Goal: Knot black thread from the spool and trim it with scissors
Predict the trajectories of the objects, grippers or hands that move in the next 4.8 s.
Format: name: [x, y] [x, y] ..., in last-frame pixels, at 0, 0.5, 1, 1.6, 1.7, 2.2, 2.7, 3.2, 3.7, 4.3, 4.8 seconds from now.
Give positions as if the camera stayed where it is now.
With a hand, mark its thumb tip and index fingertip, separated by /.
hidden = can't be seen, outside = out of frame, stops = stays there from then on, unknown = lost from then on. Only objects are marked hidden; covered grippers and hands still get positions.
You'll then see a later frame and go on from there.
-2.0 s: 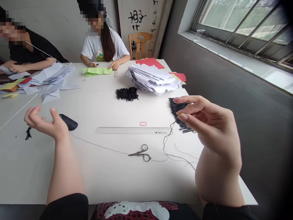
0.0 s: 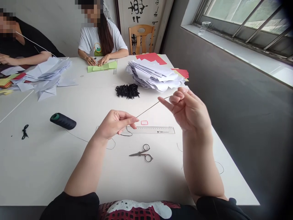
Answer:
length of black thread: [147, 109] [149, 110] [137, 128] [144, 113] [145, 115] [141, 118] [145, 112] [142, 127] stops
small metal scissors: [142, 153] [142, 153] [142, 153] [142, 153] [142, 153] [142, 153] [142, 153] [142, 154] [140, 162] [137, 146] [136, 145]
left hand: [138, 119]/[136, 123] [132, 119]/[131, 123] [134, 118]/[132, 123] [134, 125]/[132, 129] [131, 133]/[129, 133] [139, 124]/[138, 128] [133, 126]/[131, 129] [132, 126]/[130, 129] [133, 126]/[132, 129] [135, 129]/[133, 132] [135, 129]/[133, 134]
right hand: [178, 87]/[181, 96] [198, 85]/[199, 88] [143, 107]/[139, 104] [146, 111]/[146, 114] [149, 112]/[148, 114] [144, 116]/[142, 119] [150, 109]/[150, 110] [153, 152]/[150, 156] [149, 155]/[144, 159] [132, 155]/[142, 153] [132, 151]/[141, 152]

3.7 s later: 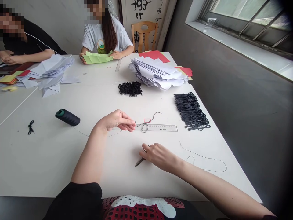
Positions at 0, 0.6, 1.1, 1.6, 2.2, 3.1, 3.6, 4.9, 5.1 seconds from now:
length of black thread: [146, 125] [147, 124] [146, 124] [146, 124] [148, 125] [140, 124] [137, 119] stops
small metal scissors: [143, 158] [140, 143] [139, 142] [137, 147] [135, 150] stops
left hand: [137, 123]/[135, 126] [139, 125]/[137, 129] [139, 126]/[137, 130] [138, 126]/[137, 129] [136, 118]/[135, 124] [112, 119]/[111, 122] [101, 116]/[100, 118] [102, 117]/[103, 119] [102, 118]/[103, 119]
right hand: [152, 151]/[147, 155] [137, 151]/[145, 149] [136, 147]/[145, 149] [139, 156]/[141, 154] [140, 145]/[142, 144] [166, 125]/[168, 132] [171, 120]/[169, 122] [140, 147]/[134, 137] [167, 122]/[163, 120]

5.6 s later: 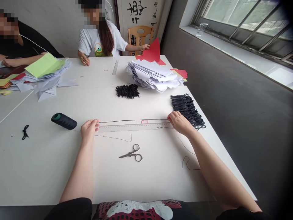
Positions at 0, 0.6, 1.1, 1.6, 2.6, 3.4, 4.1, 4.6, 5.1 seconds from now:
left hand: [96, 120]/[98, 122] [93, 125]/[94, 128] [93, 125]/[95, 128] [94, 126]/[95, 128] [95, 125]/[94, 128] [94, 126]/[94, 128] [94, 126]/[94, 128] [93, 126]/[94, 129] [91, 125]/[92, 129]
right hand: [170, 119]/[168, 121] [173, 121]/[171, 123] [168, 128]/[168, 124] stops

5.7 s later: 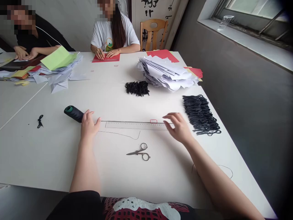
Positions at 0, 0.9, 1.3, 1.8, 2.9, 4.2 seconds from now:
clear plastic ruler: [144, 126] [144, 126] [145, 126] [145, 127] [146, 126] [144, 132]
left hand: [99, 118]/[94, 112] [103, 119]/[100, 112] [103, 119]/[100, 112] [108, 123]/[100, 113] [110, 127]/[101, 113] [112, 121]/[108, 116]
right hand: [165, 122]/[162, 119] [113, 127]/[110, 121] [111, 128]/[108, 122] [116, 130]/[114, 121] [120, 130]/[117, 123] [163, 131]/[163, 124]

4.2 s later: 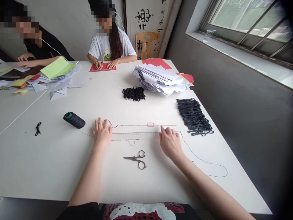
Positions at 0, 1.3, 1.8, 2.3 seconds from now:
length of black thread: [141, 125] [137, 109] [137, 109] [134, 110]
left hand: [111, 125]/[107, 121] [111, 113]/[104, 110] [110, 112]/[103, 106] unknown
right hand: [160, 133]/[160, 127] [164, 112]/[170, 107] [165, 111]/[174, 106] [159, 113]/[159, 107]

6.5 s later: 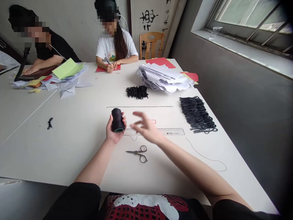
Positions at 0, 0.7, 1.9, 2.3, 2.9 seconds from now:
black thread spool: [118, 120] [95, 119] [56, 125] [77, 118] [79, 117]
left hand: [112, 115]/[123, 113] [86, 114]/[93, 113] [54, 119]/[56, 121] [78, 119]/[74, 116] [86, 117]/[78, 116]
right hand: [130, 125]/[131, 113] [147, 114]/[146, 121] unknown

